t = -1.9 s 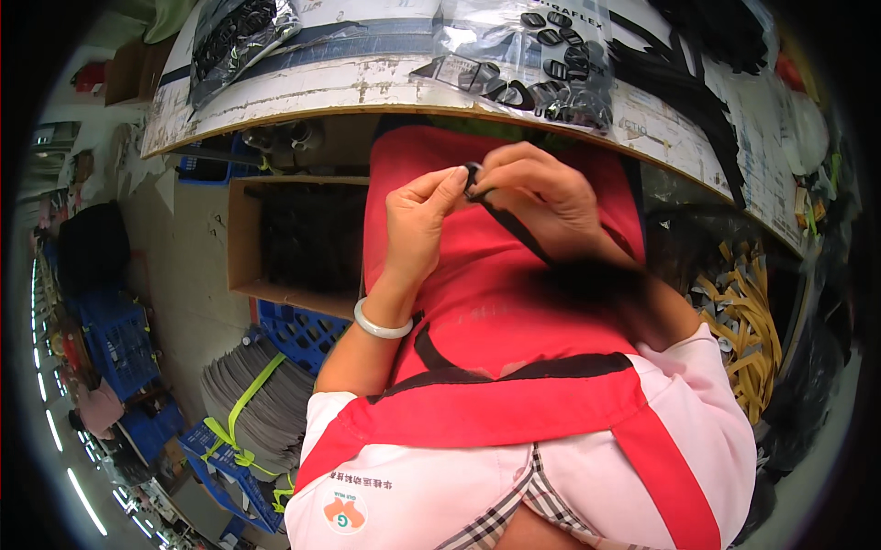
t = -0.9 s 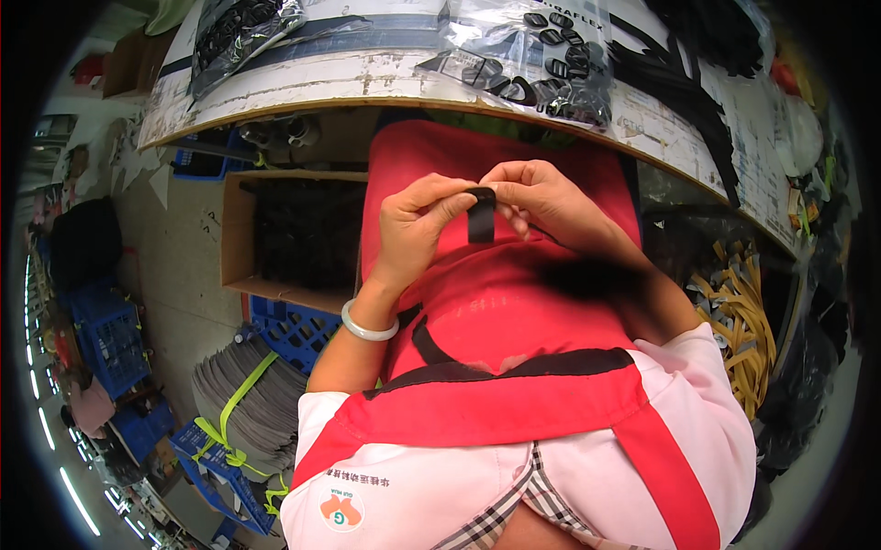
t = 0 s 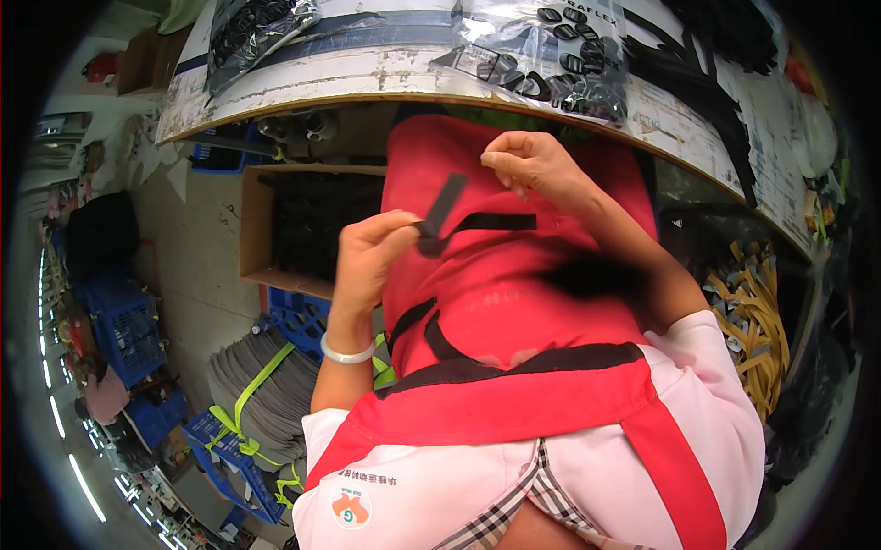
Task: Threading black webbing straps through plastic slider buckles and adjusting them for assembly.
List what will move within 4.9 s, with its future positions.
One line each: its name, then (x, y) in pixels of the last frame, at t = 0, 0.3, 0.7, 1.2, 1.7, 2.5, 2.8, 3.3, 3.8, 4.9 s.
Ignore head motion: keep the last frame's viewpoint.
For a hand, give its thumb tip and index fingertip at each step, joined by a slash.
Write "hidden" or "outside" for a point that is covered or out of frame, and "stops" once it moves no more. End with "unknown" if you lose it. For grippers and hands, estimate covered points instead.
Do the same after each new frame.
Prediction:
black webbing strap: (468, 223) (323, 227) hidden hidden hidden hidden hidden hidden hidden hidden
handful of black buckles: hidden hidden hidden hidden (538, 32) (528, 166) (522, 206) (527, 193) (513, 207) (521, 207)
black plastic slider buckle: hidden hidden hidden hidden hidden (571, 128) (560, 176) (550, 164) (537, 180) (545, 179)
left hand: (409, 234)/(415, 226) (268, 230)/(257, 213) (572, 54)/(561, 21) (607, 94)/(609, 61) (566, 27)/(561, 23) (538, 123)/(557, 131) (548, 180)/(552, 161) (535, 152)/(552, 167) (527, 174)/(539, 184) (538, 176)/(540, 190)
right hand: (488, 165)/(490, 175) (500, 185)/(502, 194) (501, 208)/(498, 212) (514, 193)/(509, 195) (525, 184)/(520, 184) (574, 130)/(562, 139) (578, 172)/(555, 157) (654, 62)/(659, 53) (688, 67)/(694, 65) (637, 83)/(638, 52)

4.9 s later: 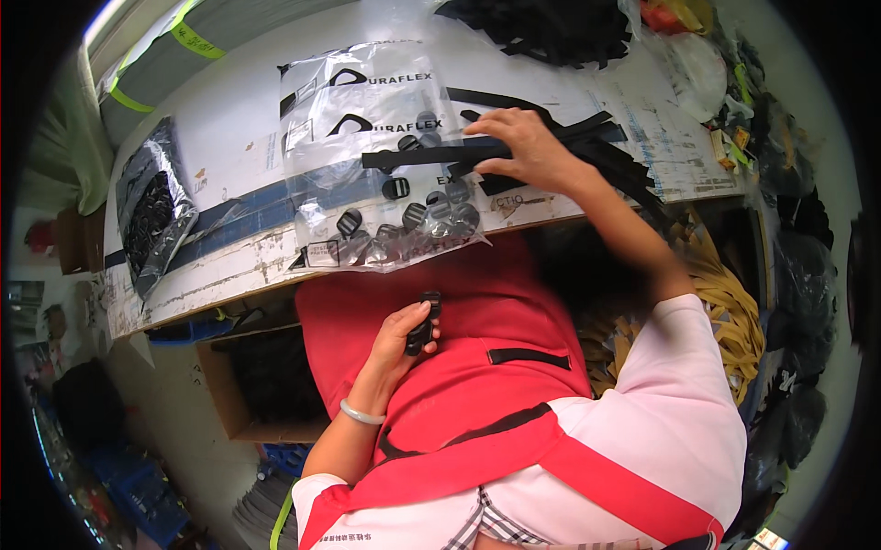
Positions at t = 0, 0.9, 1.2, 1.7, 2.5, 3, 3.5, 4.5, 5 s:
handful of black buckles: (418, 337) (390, 347) hidden hidden (390, 350) (391, 353) (393, 372) (316, 455) (334, 455)
black plastic slider buckle: (431, 301) (385, 298) (395, 300) (397, 301) (389, 315) (400, 314) (407, 329) (303, 411) (322, 406)
black webbing strap: (461, 154) (423, 339) (438, 325) (430, 332) (406, 310) (405, 318) (408, 340) (330, 379) (331, 414)
left hand: (423, 303)/(431, 312) (385, 313)/(393, 301) (396, 318)/(394, 303) (390, 316)/(387, 302) (383, 316)/(392, 306) (391, 320)/(395, 310) (392, 329)/(399, 323) (299, 416)/(300, 407) (331, 422)/(327, 413)
right hand: (482, 164)/(472, 130) (398, 327)/(403, 336) (408, 298)/(409, 312) (406, 291)/(401, 276) (407, 324)/(405, 325) (408, 326)/(423, 333) (416, 316)/(424, 334) (384, 345)/(377, 337) (313, 396)/(327, 399)

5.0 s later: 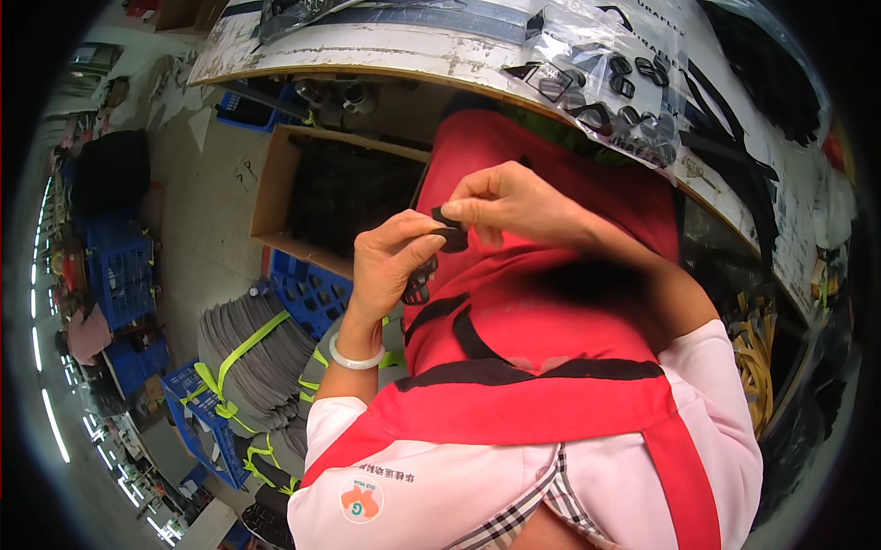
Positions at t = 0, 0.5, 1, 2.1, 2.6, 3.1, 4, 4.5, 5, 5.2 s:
handful of black buckles: (417, 285) (293, 273) (474, 229) (542, 226) (540, 204) (541, 224) (536, 236) (487, 237) (375, 240) (413, 237)
black webbing strap: (450, 234) (398, 200) hidden hidden hidden hidden hidden hidden hidden hidden
black plastic slider buckle: hidden hidden (478, 212) (567, 186) (576, 189) (574, 188) (566, 202) (519, 201) hidden hidden
black webbing strap: hidden hidden hidden (715, 179) (602, 236) (597, 236) (564, 214) (531, 216) hidden hidden
left hand: (441, 245)/(443, 231) (278, 231)/(275, 220) (472, 179)/(493, 185) (557, 196)/(561, 196) (565, 203)/(568, 193) (560, 200)/(565, 194) (555, 205)/(557, 197) (510, 195)/(517, 196) (368, 196)/(381, 197) (496, 186)/(505, 198)
right hand: (450, 201)/(456, 216) (452, 191)/(444, 186) (490, 219)/(480, 210) (658, 194)/(664, 186) (596, 198)/(589, 209) (583, 194)/(571, 191) (572, 210)/(577, 199) (550, 226)/(545, 232) (506, 242)/(491, 217) (502, 248)/(501, 238)

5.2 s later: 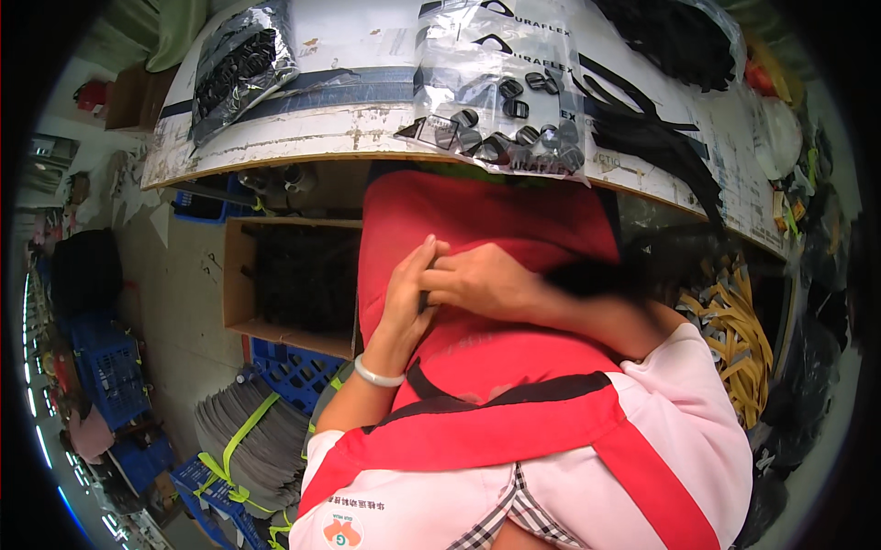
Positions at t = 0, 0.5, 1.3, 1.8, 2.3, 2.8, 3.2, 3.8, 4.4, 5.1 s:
handful of black buckles: (357, 304) (450, 277) (460, 255) (446, 240) (450, 246) (455, 253) (452, 261) (307, 303) (431, 274) (438, 269)
black plastic slider buckle: hidden (470, 232) (465, 219) (475, 215) (482, 221) (472, 211) (476, 222) hidden hidden hidden
black webbing strap: hidden hidden (581, 91) (515, 252) (517, 251) (485, 229) (483, 241) hidden hidden hidden
left hand: (420, 240)/(432, 248) (461, 242)/(469, 225) (473, 224)/(476, 232) (474, 232)/(475, 225) (474, 233)/(473, 221) (466, 222)/(469, 216) (466, 234)/(471, 224) (290, 270)/(302, 266) (435, 236)/(448, 233) (448, 236)/(458, 228)
right hand: (435, 297)/(431, 288) (487, 224)/(486, 242) (585, 103)/(581, 95) (495, 224)/(493, 240) (491, 210)/(481, 212) (500, 236)/(500, 234) (490, 221)/(491, 234) (430, 263)/(431, 266) (462, 259)/(467, 266) (484, 205)/(477, 186)

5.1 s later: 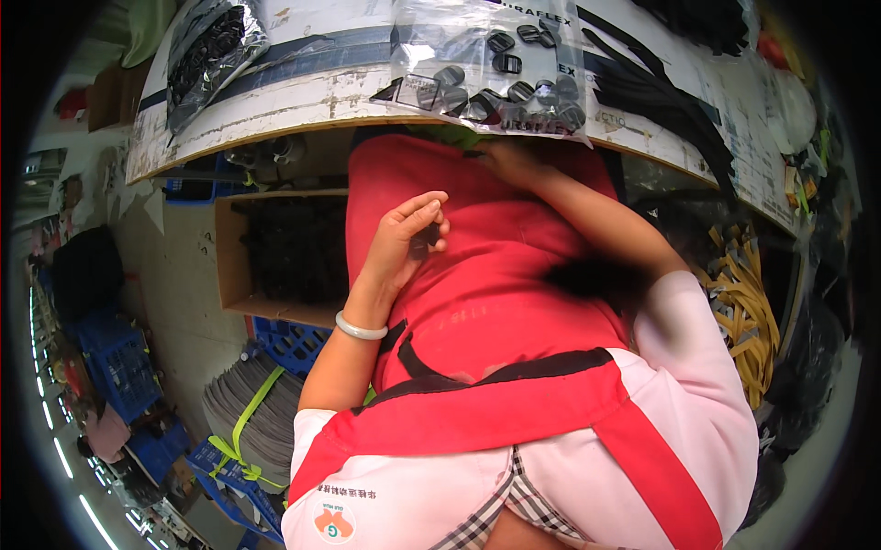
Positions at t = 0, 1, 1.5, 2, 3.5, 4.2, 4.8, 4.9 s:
handful of black buckles: (424, 241) (454, 228) (447, 233) hidden (448, 231) (424, 249) (250, 321) (244, 323)
black plastic slider buckle: hidden (468, 195) (466, 201) (472, 165) (463, 185) (447, 208) hidden hidden
black webbing strap: hidden (599, 21) outside (544, 208) (470, 199) (450, 220) (347, 216) (335, 211)
left hand: (433, 205)/(444, 195) (464, 191)/(472, 193) (460, 196)/(468, 201) (468, 176)/(471, 175) (455, 190)/(467, 188) (437, 225)/(441, 213) (255, 294)/(249, 274) (239, 289)/(227, 267)
right hand: (475, 167)/(466, 147) (601, 32)/(598, 26) outside (521, 169)/(519, 178) (482, 203)/(476, 193) (463, 191)/(460, 205) (408, 189)/(411, 197) (410, 208)/(412, 214)

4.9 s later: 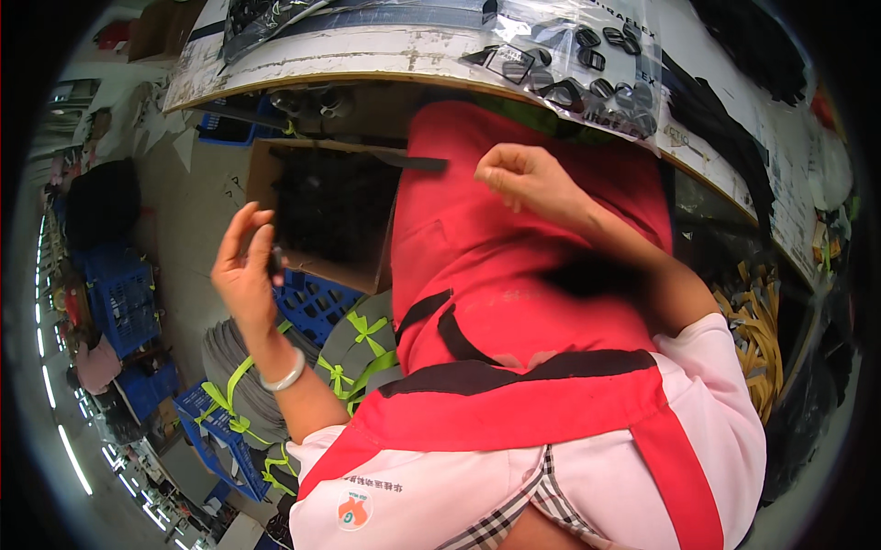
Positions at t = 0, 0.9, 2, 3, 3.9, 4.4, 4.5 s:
handful of black buckles: (277, 261) (493, 259) hidden (503, 190) (504, 212) (493, 190) (493, 191)
black plastic slider buckle: hidden (526, 248) (553, 149) (543, 163) (533, 170) stops
black webbing strap: hidden hidden (588, 202) (572, 213) (548, 198) (540, 189) (540, 190)
left hand: (278, 224)/(269, 199) (525, 236)/(524, 246) (543, 161)/(551, 157) (535, 178)/(539, 164) (522, 171)/(533, 174) (532, 181)/(536, 168) (533, 183)/(536, 170)
right hand: (480, 173)/(478, 180) (545, 234)/(533, 224) (578, 162)/(569, 168) (557, 162)/(549, 172) (547, 189)/(547, 176) (548, 179)/(553, 180) (550, 176)/(551, 174)

